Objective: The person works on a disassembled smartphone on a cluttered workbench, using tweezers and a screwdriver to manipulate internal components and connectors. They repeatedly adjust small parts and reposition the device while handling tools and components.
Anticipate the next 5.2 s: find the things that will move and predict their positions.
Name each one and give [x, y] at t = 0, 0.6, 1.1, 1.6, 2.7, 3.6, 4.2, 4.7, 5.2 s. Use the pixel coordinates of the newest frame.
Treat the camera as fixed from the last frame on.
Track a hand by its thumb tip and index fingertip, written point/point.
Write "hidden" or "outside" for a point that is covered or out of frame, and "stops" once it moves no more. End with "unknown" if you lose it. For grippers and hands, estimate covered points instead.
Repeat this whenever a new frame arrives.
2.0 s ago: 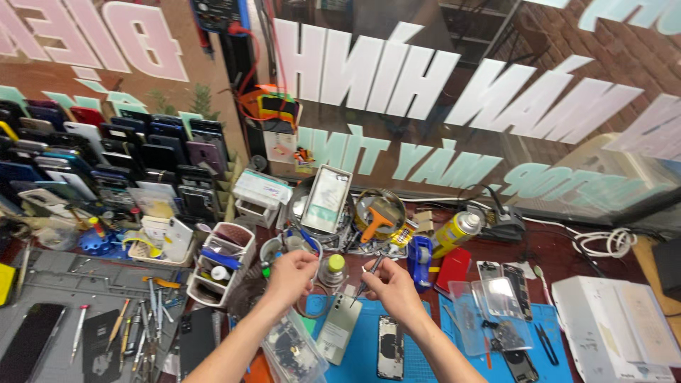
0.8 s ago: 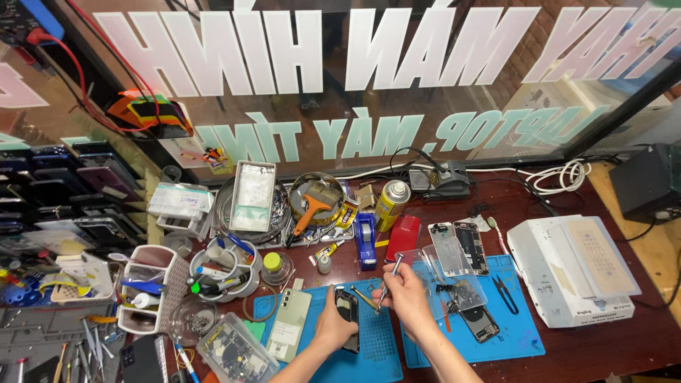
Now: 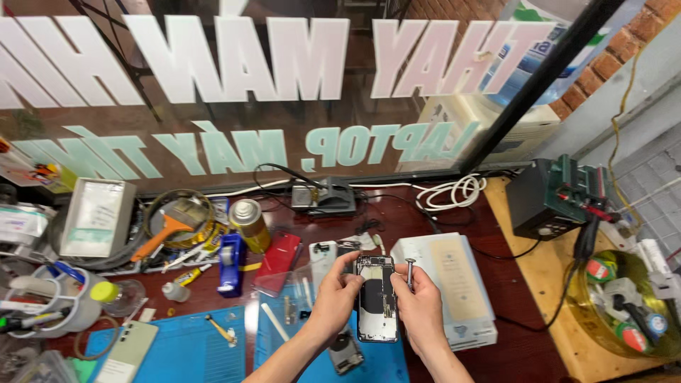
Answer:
opened smartphone housing: [377, 299] [480, 281] [490, 274] [476, 276] [476, 273] [472, 275] [477, 281] stops
metal tweezers: [410, 276] [513, 245] [504, 230] [499, 230] [498, 234] [496, 234] [486, 240] [489, 247] [488, 241]
left hand: [360, 279]/[360, 256] [458, 268]/[449, 252] [462, 267]/[455, 249] [448, 266]/[445, 247] [450, 265]/[448, 247] [451, 266]/[444, 246] [464, 261]/[462, 253] stops
right hand: [396, 279]/[392, 274] [525, 233]/[506, 239] [497, 231]/[497, 225] [495, 231]/[498, 214] [496, 232]/[497, 217] [492, 237]/[495, 221] [487, 240]/[484, 234] [490, 239]/[483, 236] [489, 238]/[482, 230]

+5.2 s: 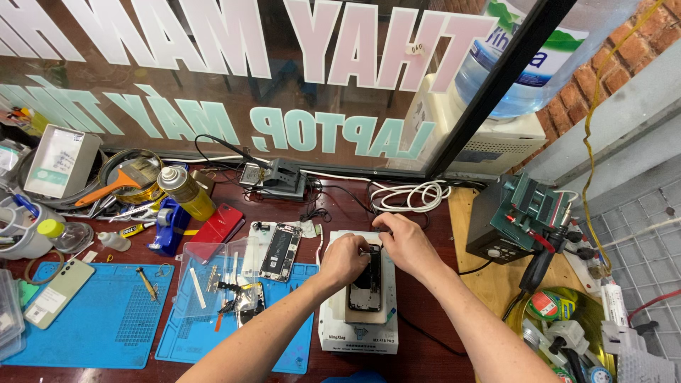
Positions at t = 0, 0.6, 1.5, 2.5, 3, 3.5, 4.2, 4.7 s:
metal tweezers: [380, 238] [386, 231] [330, 227] [397, 239] [384, 246] hidden hidden hidden
left hand: [366, 257]/[365, 250] [365, 247]/[362, 246] [274, 266]/[274, 264] [331, 243]/[335, 236] [356, 251]/[358, 245] [349, 248]/[346, 243] [346, 252]/[348, 242] [347, 255]/[353, 236]
right hand: [382, 235]/[379, 224] [384, 226]/[381, 216] [331, 220]/[332, 211] [403, 229]/[403, 218] [375, 255]/[380, 235] [364, 250]/[365, 245] [365, 247]/[369, 245] [371, 295]/[373, 250]

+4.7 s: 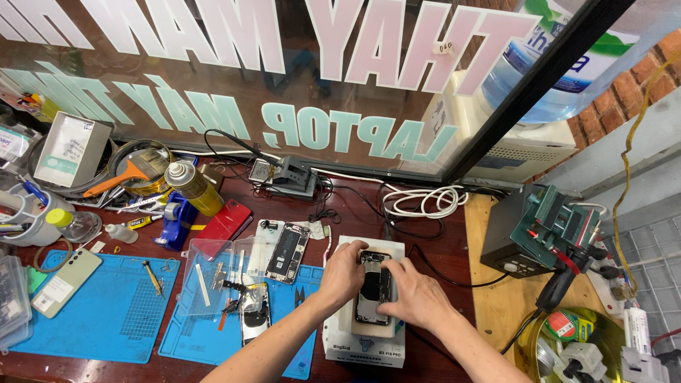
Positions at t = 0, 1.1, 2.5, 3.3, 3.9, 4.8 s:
opened smartphone housing: [373, 288] [374, 290] [378, 290] [376, 287] [379, 288] [387, 284]
left hand: [357, 267]/[364, 247] [377, 266]/[365, 255] [378, 259]/[376, 251] [359, 265]/[359, 251] [361, 271]/[354, 260] [371, 268]/[375, 254]
right hand: [382, 313]/[386, 263] [381, 308]/[393, 303] [386, 304]/[397, 295] [382, 253]/[384, 251] [385, 251]/[385, 250] [396, 243]/[395, 239]

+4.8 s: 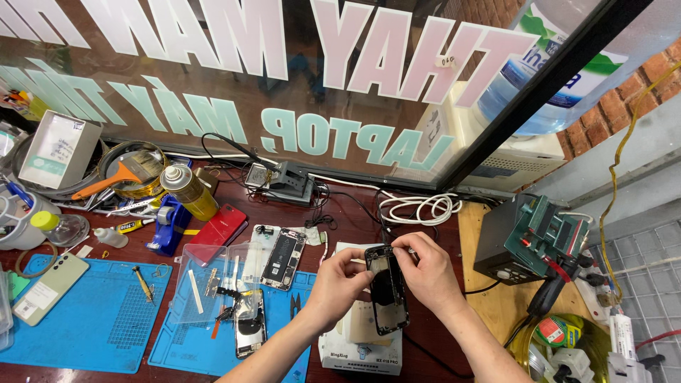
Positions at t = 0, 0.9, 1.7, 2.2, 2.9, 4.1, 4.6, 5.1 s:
opened smartphone housing: [386, 289] [376, 287] [385, 289] [386, 288] [384, 287] [378, 282] [375, 279] [370, 276]
left hand: [370, 274]/[374, 260] [372, 279]/[378, 257] [370, 271]/[374, 254] [369, 269]/[373, 254] [368, 268]/[372, 254] [366, 270]/[369, 255] [363, 268]/[361, 255] [349, 261]/[355, 247]
right hand: [395, 249]/[394, 245] [392, 255]/[393, 257] [394, 253]/[395, 250] [396, 252]/[397, 250] [392, 257]/[396, 240] [385, 273]/[396, 278] [384, 272]/[395, 270] [380, 293]/[382, 259]

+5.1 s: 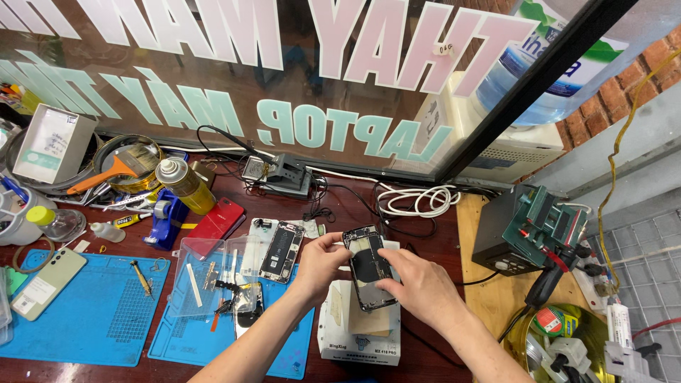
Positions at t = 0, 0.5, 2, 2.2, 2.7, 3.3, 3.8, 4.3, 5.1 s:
opened smartphone housing: [369, 268] [365, 264] [375, 280] stops
left hand: [349, 254]/[355, 240] [352, 250]/[347, 238] [372, 258]/[368, 245] [372, 257]/[368, 245] [374, 258]/[370, 247] stops
right hand: [379, 285]/[382, 251] [379, 278]/[380, 263] [389, 240]/[390, 235] [390, 240]/[391, 234] [386, 244]/[393, 237] [385, 247]/[391, 235] [386, 248]/[392, 237] [390, 245]/[392, 234] [391, 243]/[394, 235]

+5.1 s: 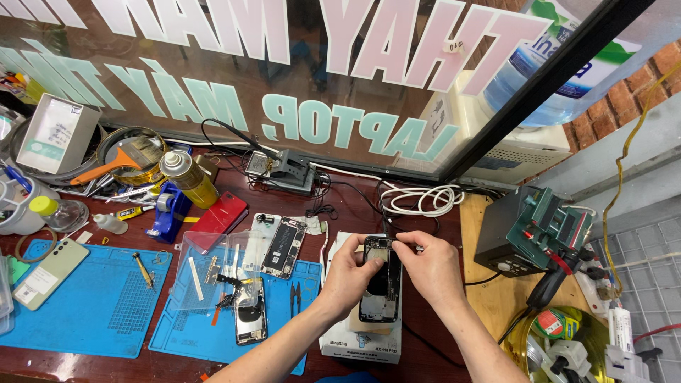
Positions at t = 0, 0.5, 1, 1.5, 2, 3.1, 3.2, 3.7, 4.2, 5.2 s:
opened smartphone housing: [381, 280] [381, 279] [377, 281] [369, 283] stops
metal tweezers: [417, 249] [417, 250] [409, 250] [401, 233] [392, 241] [389, 242] [390, 242] [390, 242] [382, 244] [369, 241]
left hand: [381, 260]/[379, 246] [381, 259]/[379, 247] [377, 261]/[374, 250] [362, 262]/[356, 248] [362, 265]/[354, 249] stops
right hand: [396, 243]/[399, 234] [396, 244]/[400, 234] [391, 246]/[394, 238] [406, 223]/[405, 217] [393, 235]/[392, 224] [388, 235]/[388, 224] [388, 235]/[388, 223] [388, 236]/[388, 225] [383, 245]/[378, 234] [372, 243]/[361, 233]

